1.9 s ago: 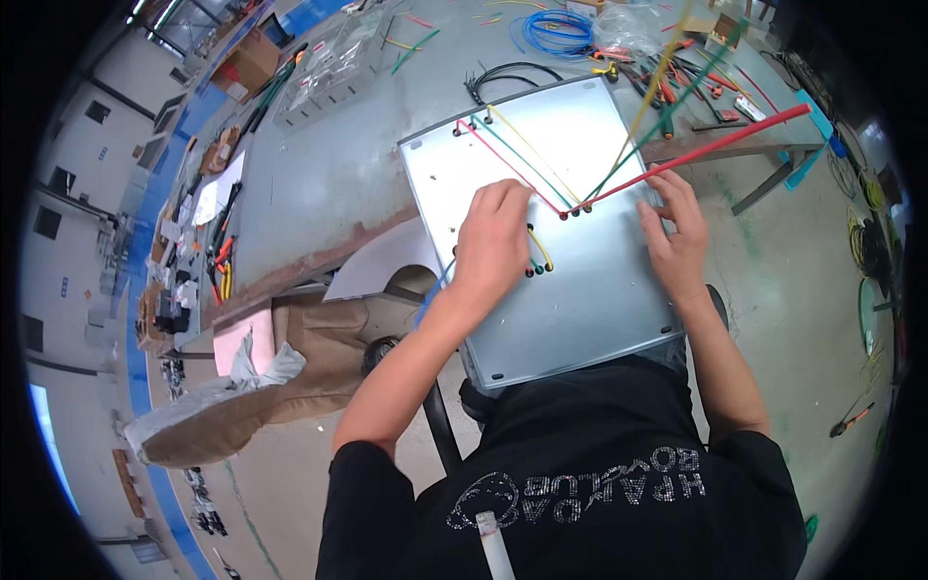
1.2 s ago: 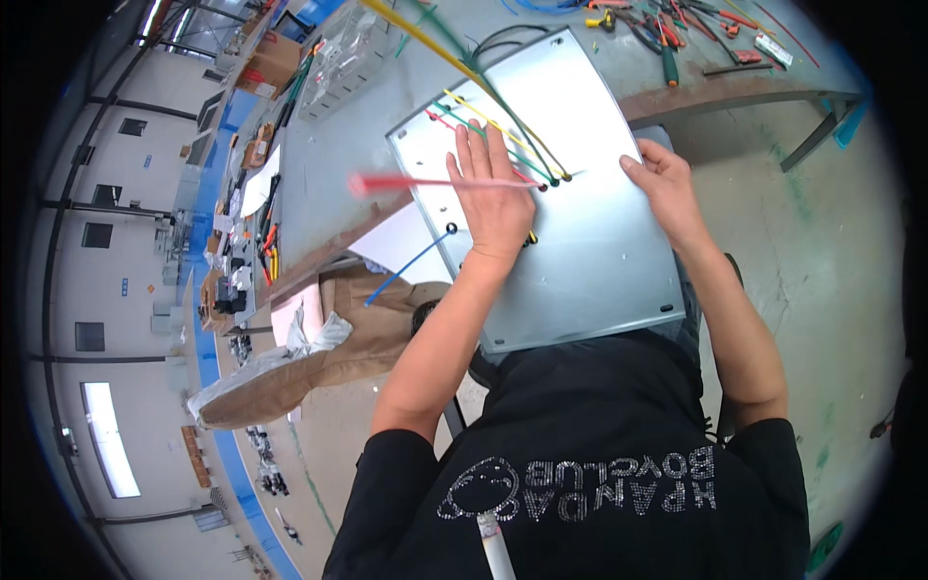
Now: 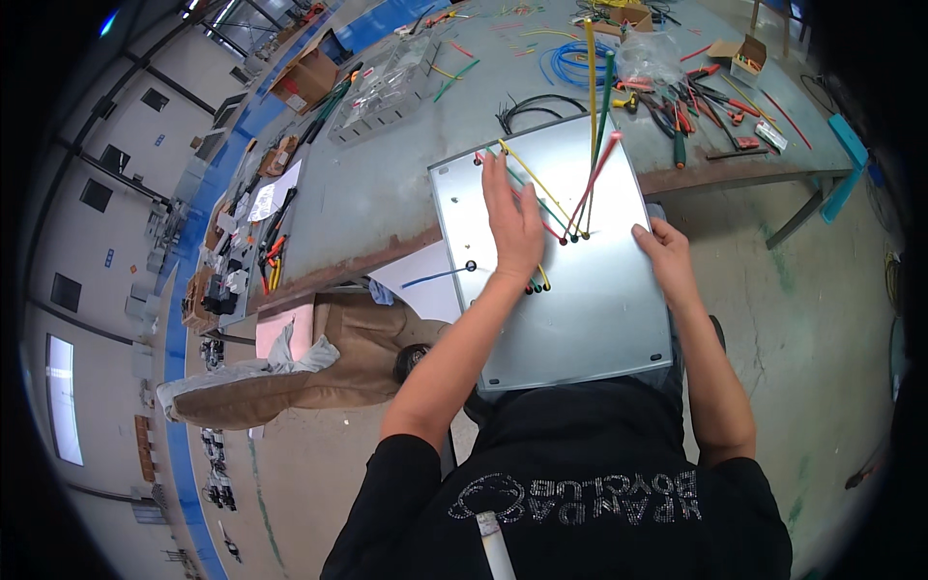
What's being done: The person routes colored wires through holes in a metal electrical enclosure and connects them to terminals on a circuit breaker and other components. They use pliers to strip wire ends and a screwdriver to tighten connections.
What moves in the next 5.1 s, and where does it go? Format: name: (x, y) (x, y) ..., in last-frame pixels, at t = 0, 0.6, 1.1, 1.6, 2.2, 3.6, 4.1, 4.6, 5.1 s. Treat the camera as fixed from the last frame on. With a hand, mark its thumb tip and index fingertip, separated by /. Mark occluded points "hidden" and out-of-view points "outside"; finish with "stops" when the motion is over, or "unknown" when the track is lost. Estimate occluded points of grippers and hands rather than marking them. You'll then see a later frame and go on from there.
red wire: (592, 186) (592, 186) (596, 177) (485, 330) (387, 313) (468, 300) (429, 291) (431, 294) (460, 284)
green wire: (599, 145) (599, 145) (599, 145) (599, 145) (599, 145) (599, 145) (599, 145) (458, 318) (475, 287)
left hand: (527, 187)/(501, 155) (549, 202)/(521, 165) (553, 234)/(559, 210) (555, 257)/(557, 247) (458, 315)/(464, 307) (401, 340)/(405, 341) (440, 340)/(430, 329) (455, 319)/(459, 315) (490, 334)/(473, 298)
right hand: (634, 227)/(630, 229) (638, 226)/(631, 227) (654, 221)/(658, 206) (587, 258)/(573, 235) (587, 267)/(561, 243) (596, 251)/(597, 234) (592, 247)/(587, 224) (575, 281)/(563, 253) (598, 260)/(601, 226)

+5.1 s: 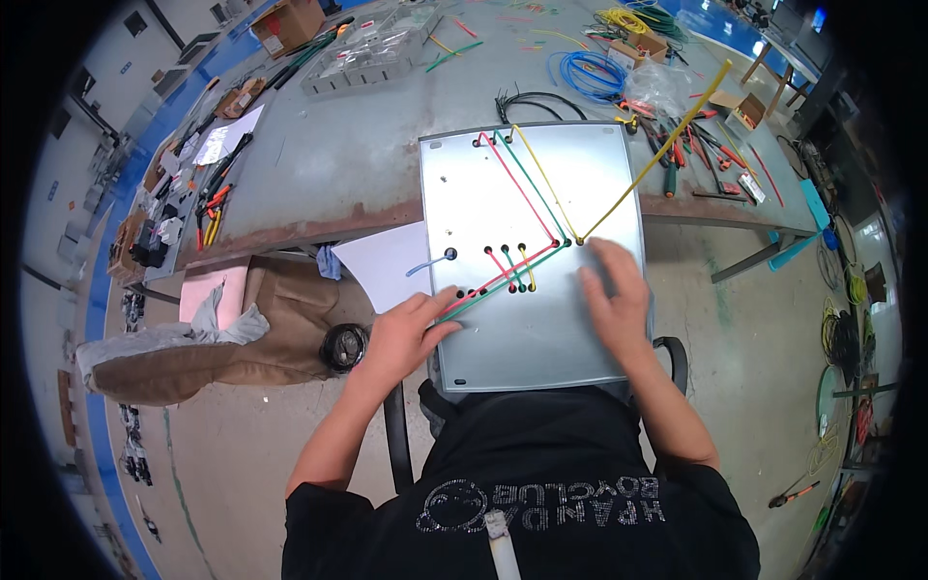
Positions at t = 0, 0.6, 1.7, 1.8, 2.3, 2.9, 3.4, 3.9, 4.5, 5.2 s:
red wire: (493, 283) (465, 288) (445, 301) (439, 301) (433, 307) (432, 311) (426, 305) (438, 289) (425, 287) (425, 287)
green wire: (493, 287) (471, 292) (463, 315) (459, 315) (462, 315) (462, 316) (459, 320) (462, 300) (472, 287) (472, 287)
yellow wire: (660, 155) (447, 326) (451, 312) (440, 313) (432, 318) (432, 322) (425, 319) (442, 300) (464, 294) (470, 291)
left hand: (458, 332)/(445, 291) (449, 310)/(439, 317) (457, 330)/(466, 303) (458, 330)/(469, 302) (461, 330)/(470, 305) (458, 333)/(456, 316) (445, 337)/(442, 315) (427, 321)/(424, 284) (474, 316)/(473, 304) (479, 302)/(473, 301)
right hand: (588, 272)/(598, 239) (567, 287)/(564, 249) (481, 237)/(462, 203) (480, 240)/(464, 204) (477, 241)/(472, 200) (479, 245)/(480, 211) (510, 275)/(505, 255) (511, 299)/(504, 290) (507, 296)/(509, 294) (507, 295)/(502, 289)

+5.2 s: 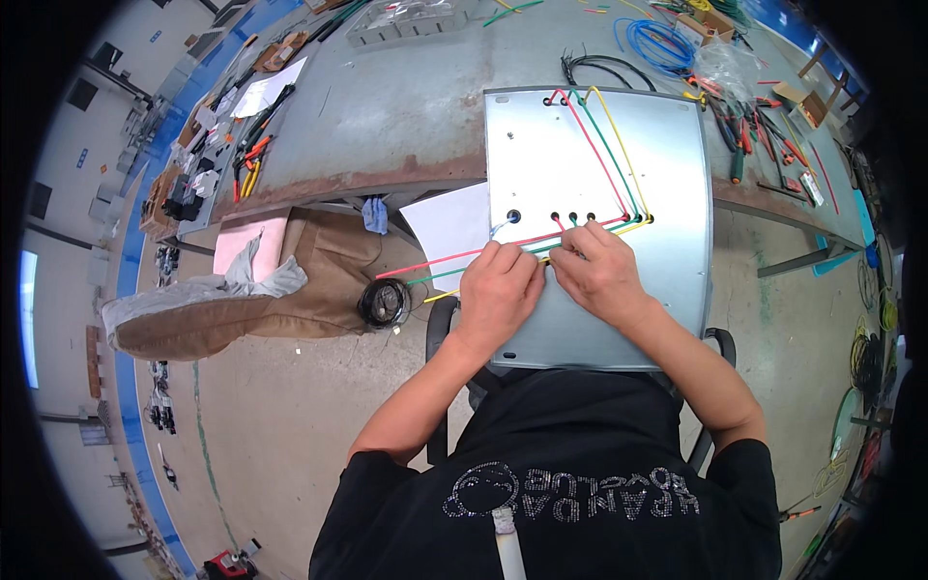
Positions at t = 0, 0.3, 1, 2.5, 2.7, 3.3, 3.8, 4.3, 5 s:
red wire: (500, 248) (500, 248) (500, 248) (500, 248) (500, 248) (547, 244) (503, 253) (501, 251) (465, 296)
yellow wire: (545, 261) (546, 260) (547, 242) (585, 199) (587, 226) (562, 276) (628, 230) (557, 245) (557, 245)
left hand: (535, 269)/(530, 268) (534, 268)/(529, 268) (550, 253)/(546, 255) (573, 246)/(575, 233) (569, 262)/(576, 245) (527, 272)/(533, 254) (512, 270)/(516, 259) (520, 272)/(519, 262) (542, 270)/(544, 246)
right hand: (566, 265)/(561, 257) (562, 264)/(569, 265) (577, 246)/(578, 236) (631, 201)/(630, 189) (630, 230)/(630, 215) (584, 284)/(584, 276) (563, 266)/(563, 262) (548, 262)/(555, 263) (568, 241)/(568, 233)

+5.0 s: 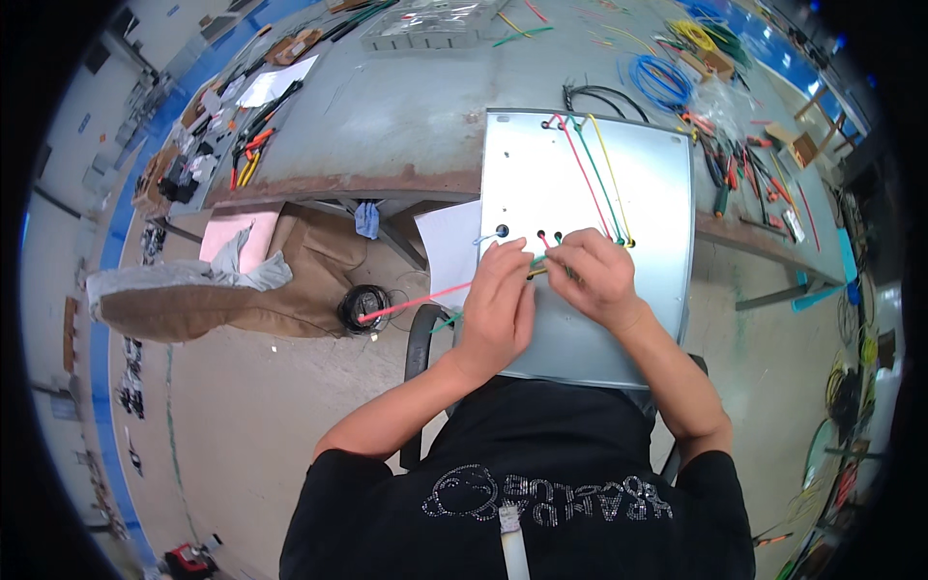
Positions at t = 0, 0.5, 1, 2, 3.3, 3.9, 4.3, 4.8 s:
red wire: (457, 287) (457, 287) (457, 287) (495, 266) (499, 261) (586, 216) (572, 220) (577, 219)
green wire: (538, 260) (597, 224) (584, 228) (587, 254) (605, 252) stops
left hand: (528, 285)/(532, 262) (551, 256)/(557, 240) (523, 266)/(526, 257) (488, 272)/(480, 260) (503, 267)/(497, 265) (550, 242)/(554, 227) (519, 264)/(521, 255) (527, 259)/(531, 246)
right hand: (554, 260)/(556, 252) (606, 220)/(609, 217) (598, 229)/(600, 221) (535, 286)/(539, 285) (527, 265)/(526, 258) (588, 217)/(591, 211) (588, 221)/(590, 215) (595, 223)/(597, 217)

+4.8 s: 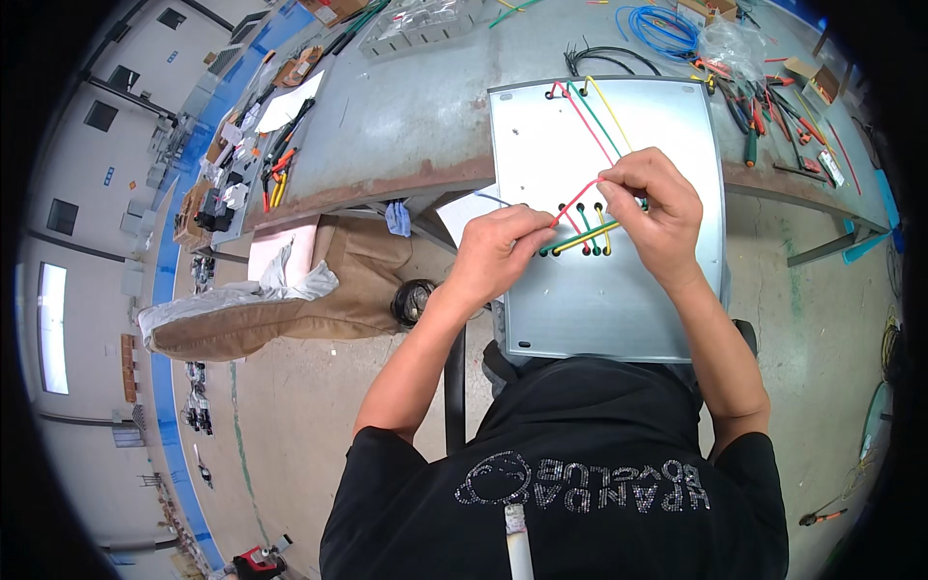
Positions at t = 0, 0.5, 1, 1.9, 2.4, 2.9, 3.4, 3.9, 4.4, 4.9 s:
red wire: (586, 188) (554, 272) (512, 253) (573, 226) stops
blue wire: (493, 199) (493, 199) (493, 199) (523, 262) (513, 285) (511, 288) (510, 264) (490, 282) (517, 235) (516, 210)
left hand: (548, 237)/(550, 223) (532, 262)/(534, 245) (522, 248)/(528, 241) (517, 220)/(530, 240) (543, 251)/(534, 241) (531, 263)/(525, 243) (536, 271)/(525, 262) (520, 243)/(525, 250) (523, 217)/(518, 219) (525, 262)/(519, 258)
right hand: (605, 190)/(605, 184) (587, 274)/(584, 266) (557, 249)/(556, 245) (567, 228)/(542, 211) (564, 247)/(539, 228) (548, 248)/(534, 241) (545, 245)/(536, 241) (538, 234)/(532, 228) (529, 198)/(527, 192) (527, 185)/(528, 184)

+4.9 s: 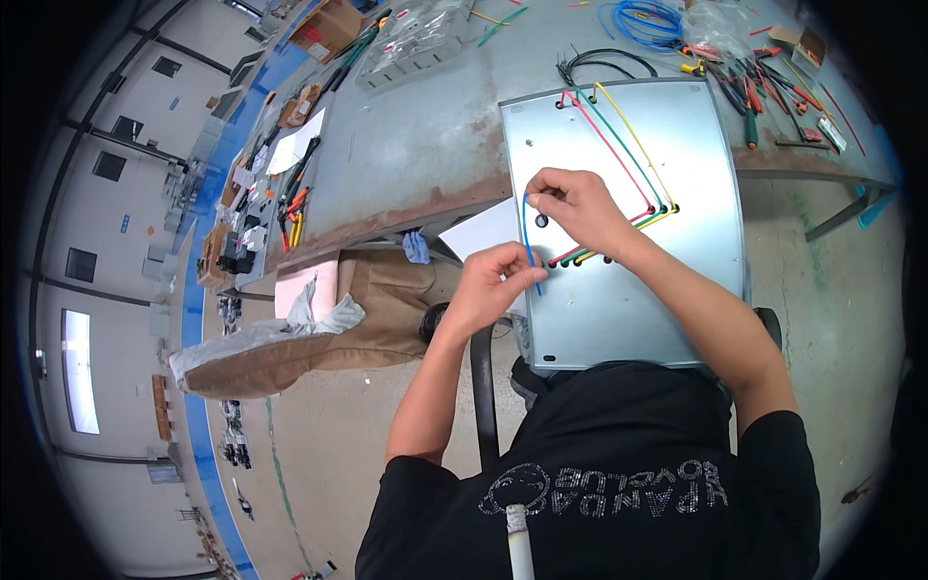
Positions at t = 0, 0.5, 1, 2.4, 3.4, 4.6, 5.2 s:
blue wire: (525, 229) (525, 212) (527, 240) (558, 251) (554, 246) (545, 254) (541, 241)
left hand: (542, 277)/(535, 274) (540, 251)/(532, 246) (536, 268)/(526, 251) (554, 230)/(564, 236) (536, 217)/(540, 231) (555, 230)/(558, 239) (570, 259)/(557, 237)
right hand: (534, 201)/(535, 200) (535, 195)/(537, 196) (536, 258)/(537, 218) (553, 267)/(544, 244) (550, 231)/(564, 209) (605, 203)/(621, 201) (645, 220)/(664, 151)

